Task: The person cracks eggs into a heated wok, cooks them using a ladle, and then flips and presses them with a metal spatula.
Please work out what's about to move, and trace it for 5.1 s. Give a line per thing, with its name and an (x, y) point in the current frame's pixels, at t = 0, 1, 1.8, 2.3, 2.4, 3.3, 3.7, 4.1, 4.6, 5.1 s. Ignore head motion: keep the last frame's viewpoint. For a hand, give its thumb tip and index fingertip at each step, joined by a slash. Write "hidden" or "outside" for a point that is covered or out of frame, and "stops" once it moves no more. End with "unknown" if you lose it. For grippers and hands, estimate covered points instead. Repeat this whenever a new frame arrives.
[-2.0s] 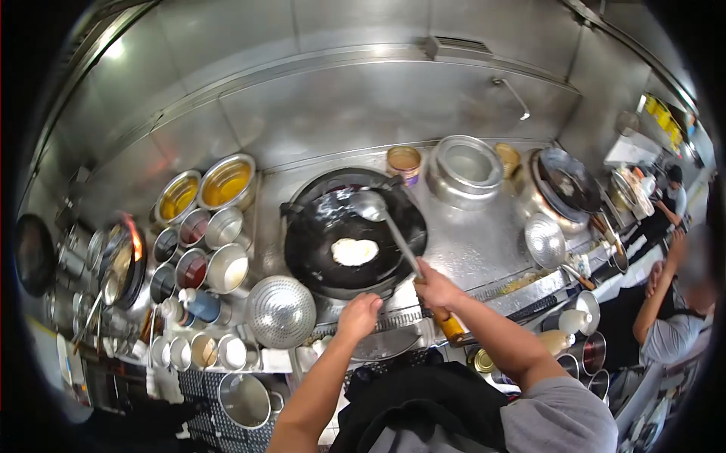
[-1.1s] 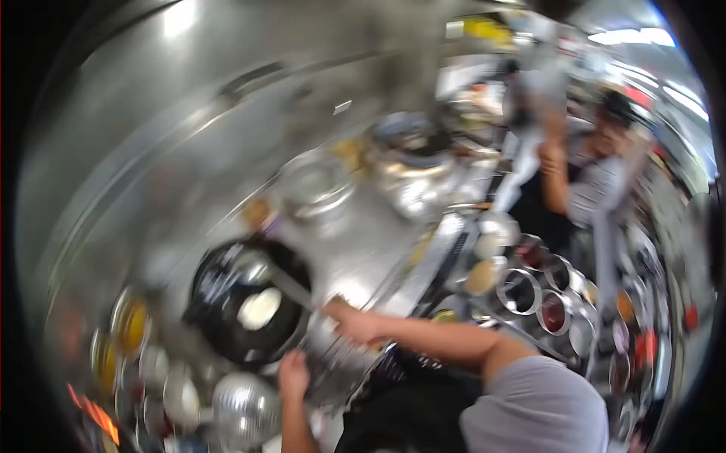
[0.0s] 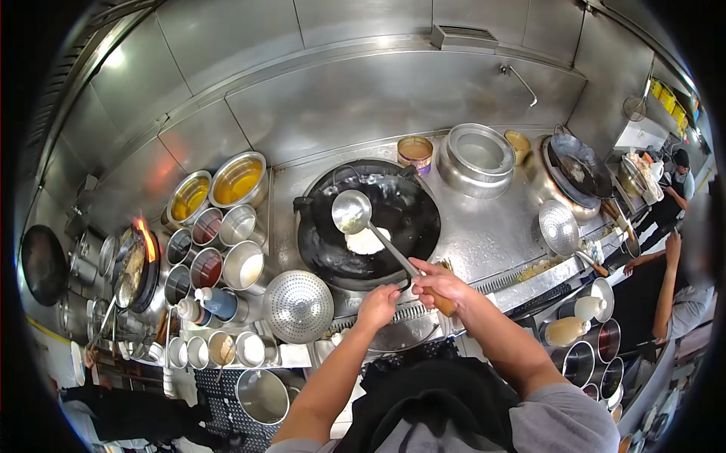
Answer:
metal ladle with wooden handle: (388, 245) (405, 237) (418, 231) (473, 252) (486, 270) (482, 316) stops
left hand: (397, 293)/(396, 291) (396, 291)/(395, 292) (397, 289)/(399, 286) (387, 293)/(389, 285) (390, 302)/(391, 286) (384, 402)/(382, 392) (393, 374)/(388, 364) (409, 374)/(412, 362) (426, 390)/(428, 381) (445, 417)/(448, 396)
right hand: (415, 281)/(411, 262) (414, 280)/(416, 252) (460, 298)/(455, 259) (483, 335)/(499, 301) (496, 342)/(505, 312) outside outside (606, 423)/(613, 407) unknown

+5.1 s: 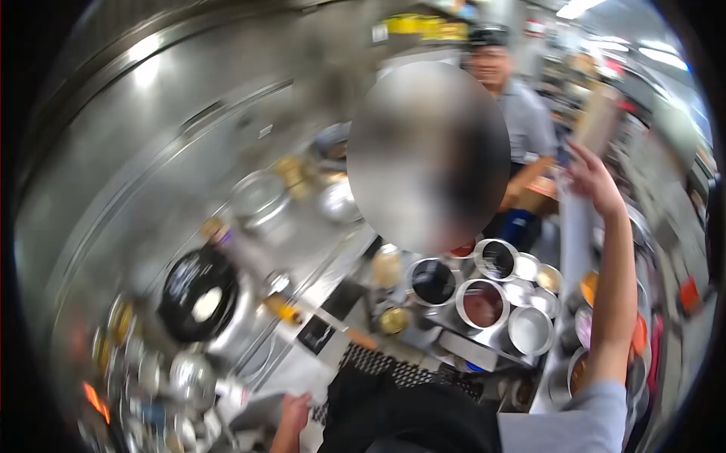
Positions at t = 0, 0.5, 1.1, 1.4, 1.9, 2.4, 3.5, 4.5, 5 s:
left hand: (312, 396)/(306, 379) (294, 415)/(292, 411) (244, 406)/(249, 400) (219, 378)/(230, 368) (158, 390)/(196, 420) (139, 377)/(143, 383) (134, 435)/(144, 435) (251, 425)/(251, 416) (292, 402)/(292, 398)
right hand: (572, 166)/(569, 143) (305, 407)/(300, 404) (380, 286)/(380, 271) (604, 154)/(631, 141) (478, 207)/(472, 178) (329, 360)/(319, 347) (298, 371)/(292, 356) (338, 351)/(334, 339) (354, 346)/(348, 330)

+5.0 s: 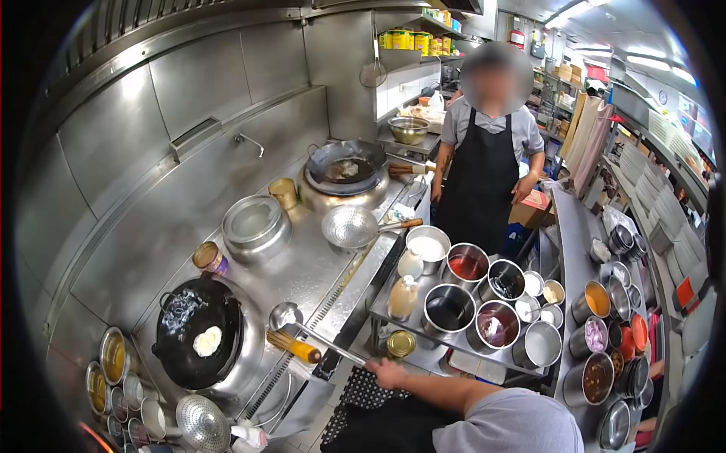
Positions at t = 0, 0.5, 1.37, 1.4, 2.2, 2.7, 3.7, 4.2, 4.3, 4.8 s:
black wok: (198, 332) (198, 332) (196, 335) (197, 335) (201, 342) (198, 334) (201, 345) (200, 339) (201, 340) (203, 346)
metal ladle with wooden handle: (329, 343) (332, 343) (232, 321) (232, 321) (215, 339) (221, 329) (214, 341) (220, 324) (223, 317) (221, 331)
left hand: (317, 440)/(315, 434) outside (222, 373)/(223, 372) (222, 373)/(224, 373) (220, 371)/(222, 372) (226, 371)/(228, 371) (222, 371)/(225, 371) (227, 366)/(229, 365) (226, 367)/(229, 367) (217, 365)/(221, 366)
right hand: (378, 379)/(369, 363) (370, 382)/(366, 371) (249, 364)/(242, 345) (247, 364)/(240, 343) (216, 360)/(215, 343) (236, 354)/(227, 337) (216, 357)/(215, 343) (236, 349)/(224, 328) (242, 346)/(227, 326) (228, 355)/(222, 335)

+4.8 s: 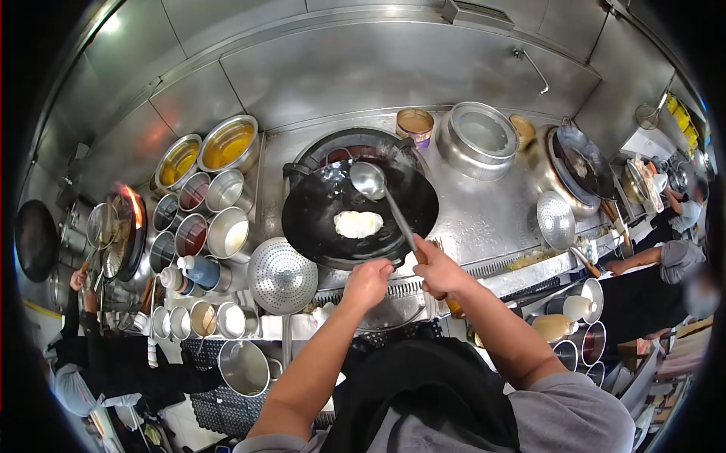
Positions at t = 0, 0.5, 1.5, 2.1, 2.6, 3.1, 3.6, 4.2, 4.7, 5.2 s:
black wok: (361, 213) (358, 198) (355, 213) (353, 197) (351, 210) (351, 207) (351, 192) (347, 191) (355, 200) (355, 211)
metal ladle with wooden handle: (398, 216) (398, 222) (383, 220) (407, 211) (400, 209) (370, 222) (404, 205) (405, 199) (420, 201) (404, 206)
left hand: (389, 266)/(390, 268) (390, 267)/(390, 266) (390, 271)/(391, 272) (387, 266)/(388, 264) (390, 269)/(391, 267) (389, 269)/(390, 269) (361, 267)/(363, 264) (362, 267)/(364, 267) (373, 269)/(375, 266) (375, 259)/(377, 257)
right hand: (416, 270)/(417, 238) (427, 278)/(421, 244) (400, 270)/(407, 240) (431, 282)/(430, 242) (419, 268)/(421, 233) (397, 260)/(396, 236) (428, 287)/(430, 249) (427, 279)/(430, 244) (443, 284)/(446, 246) (428, 261)/(424, 227)

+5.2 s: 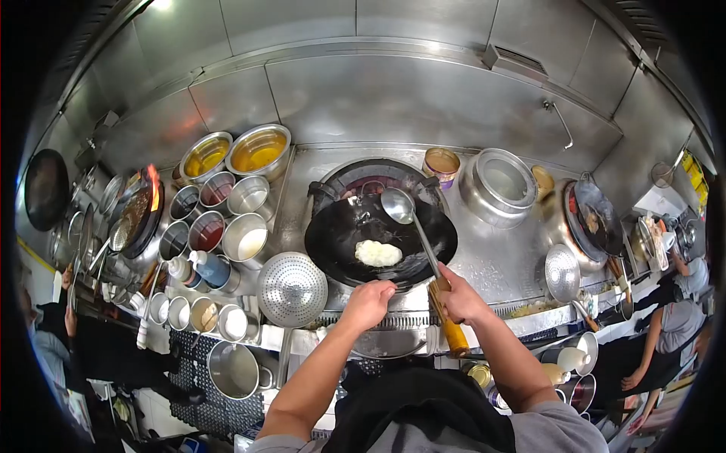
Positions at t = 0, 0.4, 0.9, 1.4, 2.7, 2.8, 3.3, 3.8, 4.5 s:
black wok: (380, 241) (379, 242) (374, 243) (373, 244) (376, 245) (376, 245) (376, 241) (372, 242) (364, 227)
metal ladle with wooden handle: (425, 243) (400, 249) (428, 248) (397, 256) (428, 265) (436, 258) (396, 257) (428, 252) (388, 261)
left hand: (392, 290)/(392, 288) (392, 309)/(393, 308) (394, 303)/(394, 301) (392, 303)/(393, 304) (395, 308)/(396, 306) (395, 308)/(396, 308) (395, 311)/(396, 308) (394, 313)/(396, 310) (389, 304)/(391, 305)
right hand: (441, 299)/(441, 266) (431, 292)/(426, 267) (446, 309)/(445, 277) (430, 293)/(422, 271) (459, 329)/(454, 294) (459, 325)/(456, 290) (419, 306)/(419, 279) (444, 325)/(448, 287) (402, 328)/(411, 297)

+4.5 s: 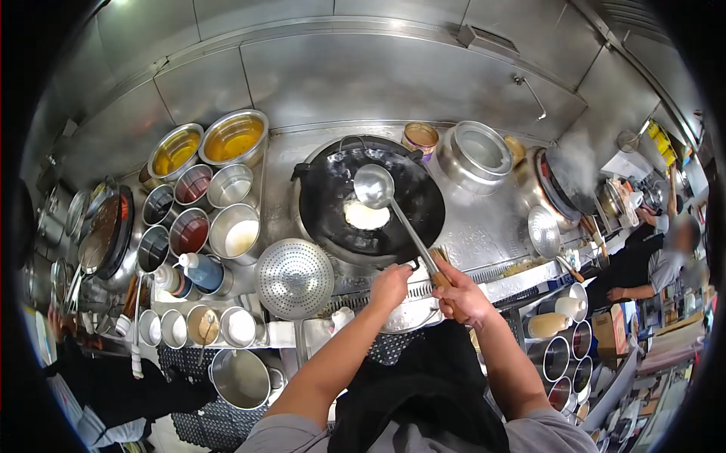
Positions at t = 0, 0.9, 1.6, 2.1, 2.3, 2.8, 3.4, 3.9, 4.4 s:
black wok: (371, 202) (370, 191) (384, 196) (379, 202) (377, 201) (381, 201) (383, 200) (389, 199) (392, 196)
metal ladle with wooden handle: (411, 230) (435, 224) (453, 210) (405, 193) (400, 196) (406, 195) (420, 203) (426, 195) (427, 200)
left hand: (408, 275)/(407, 276) (397, 268)/(398, 266) (401, 267)/(401, 265) (401, 271)/(401, 269) (399, 271)/(400, 269) (402, 270)/(403, 269) (334, 260)/(335, 257) (333, 259)/(335, 255) (380, 275)/(381, 272)
right hand: (438, 292)/(435, 262) (444, 289)/(449, 258) (477, 294)/(482, 260) (461, 205)/(441, 194) (445, 197)/(426, 192) (455, 191)/(433, 188) (481, 201)/(451, 197) (479, 184)/(452, 185) (479, 238)/(467, 215)

